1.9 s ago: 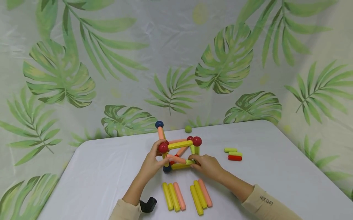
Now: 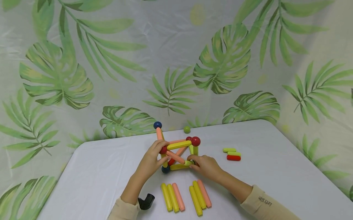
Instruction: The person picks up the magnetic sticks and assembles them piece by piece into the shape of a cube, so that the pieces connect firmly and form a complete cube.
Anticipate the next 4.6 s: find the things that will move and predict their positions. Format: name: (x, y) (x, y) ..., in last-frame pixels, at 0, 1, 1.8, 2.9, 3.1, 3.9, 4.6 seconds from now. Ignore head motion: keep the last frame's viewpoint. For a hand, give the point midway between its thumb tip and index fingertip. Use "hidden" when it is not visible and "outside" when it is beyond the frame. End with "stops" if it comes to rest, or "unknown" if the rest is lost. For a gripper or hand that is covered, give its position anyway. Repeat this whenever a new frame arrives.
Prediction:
magnetic stick cube frame: (176, 152) (176, 151) (176, 151) (173, 143) (173, 142) (177, 136) (177, 136)
left hand: (172, 150) (171, 149) (166, 147) (179, 141) (191, 146) (172, 141) (169, 139)
right hand: (191, 163) (197, 155) (195, 161) (196, 146) (196, 148) (195, 151) (202, 185)

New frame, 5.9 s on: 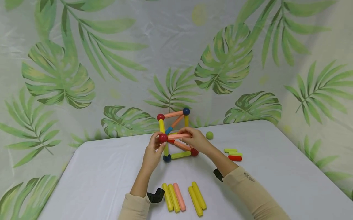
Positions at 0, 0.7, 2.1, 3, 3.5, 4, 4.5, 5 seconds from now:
green magnetic ball: (210, 136) hidden (194, 133) stops
long yellow magnetic stick: (199, 195) (199, 195) (199, 195) (199, 195) (198, 195) (198, 185) (198, 146) (194, 143)
left hand: (167, 137) (174, 136) (173, 136) (176, 136) stops
right hand: (181, 135) (194, 129) (196, 132) (203, 144) (195, 190) (195, 179) (198, 145) (196, 142)

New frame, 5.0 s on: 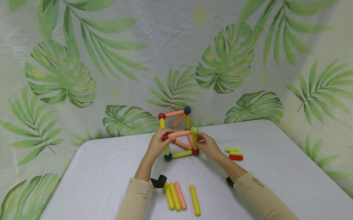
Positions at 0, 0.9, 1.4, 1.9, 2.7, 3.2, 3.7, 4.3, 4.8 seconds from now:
short red magnetic stick: (236, 157) (235, 158) (234, 159) (220, 153) (188, 151) stops
long yellow magnetic stick: (169, 196) (169, 196) (169, 196) (161, 187) (155, 166) (157, 167) (160, 164) (172, 154) (176, 148)
left hand: (177, 135) (166, 154) (172, 189) (167, 177) (157, 161) (159, 162) (161, 161) (170, 153) (176, 148)
right hand: (197, 141) (221, 147) (235, 159) (221, 154) (191, 152) (191, 150) (196, 146) stops

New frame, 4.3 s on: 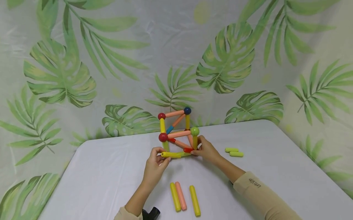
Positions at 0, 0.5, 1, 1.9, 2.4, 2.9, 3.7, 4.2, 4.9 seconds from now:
magnetic stick cube frame: (179, 134) (178, 134) (178, 134) (178, 135) (178, 134) (179, 134) (179, 134) (180, 135) (185, 141)
long yellow magnetic stick: (172, 155) (176, 149) (173, 150) (177, 152) (177, 149) (178, 146) (176, 143) stops
left hand: (170, 153) (176, 148) (177, 145) (180, 152) (176, 149) (174, 146) (171, 137) (169, 144) (165, 140)
right hand: (195, 146) (196, 146) (196, 146) (196, 146) (196, 146) (196, 146) (196, 146) (197, 152) (198, 160)

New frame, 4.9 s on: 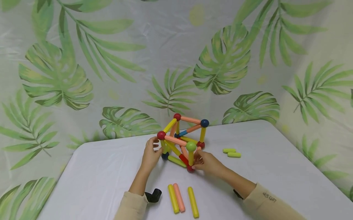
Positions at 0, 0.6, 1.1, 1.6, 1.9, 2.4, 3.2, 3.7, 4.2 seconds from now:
green magnetic ball: (191, 147) (191, 148) (178, 147) (167, 146) stops
long yellow magnetic stick: (193, 202) (193, 202) (193, 202) (193, 202) (193, 202) (193, 202) (193, 161) (189, 142) (184, 146)
left hand: (163, 142) (195, 148) (182, 147) (170, 146) stops
right hand: (196, 161) (203, 140) (202, 146) (200, 155) (201, 159) (197, 189) (195, 163) (192, 144) (185, 147)

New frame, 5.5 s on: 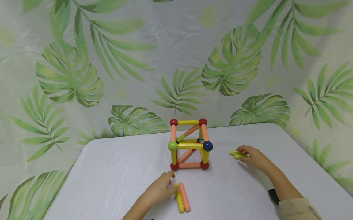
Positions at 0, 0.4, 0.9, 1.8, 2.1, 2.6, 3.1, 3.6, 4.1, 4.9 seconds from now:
long yellow magnetic stick: (179, 199) (178, 203) (175, 196) (175, 177) (175, 177) (175, 177) (176, 169) (180, 166) (183, 163) (180, 161)
short lime magnetic stick: (239, 156) (241, 159) (235, 158) (199, 169) (196, 167) (196, 165) stops
left hand: (180, 181) (184, 193) (183, 188) (178, 168) (178, 168) (178, 168) (176, 167) (179, 164) (183, 162) (178, 156)
right hand: (238, 153) (240, 159) (235, 157) (202, 169) (198, 167) (200, 166) (207, 162) (206, 159) (207, 161) (209, 160)

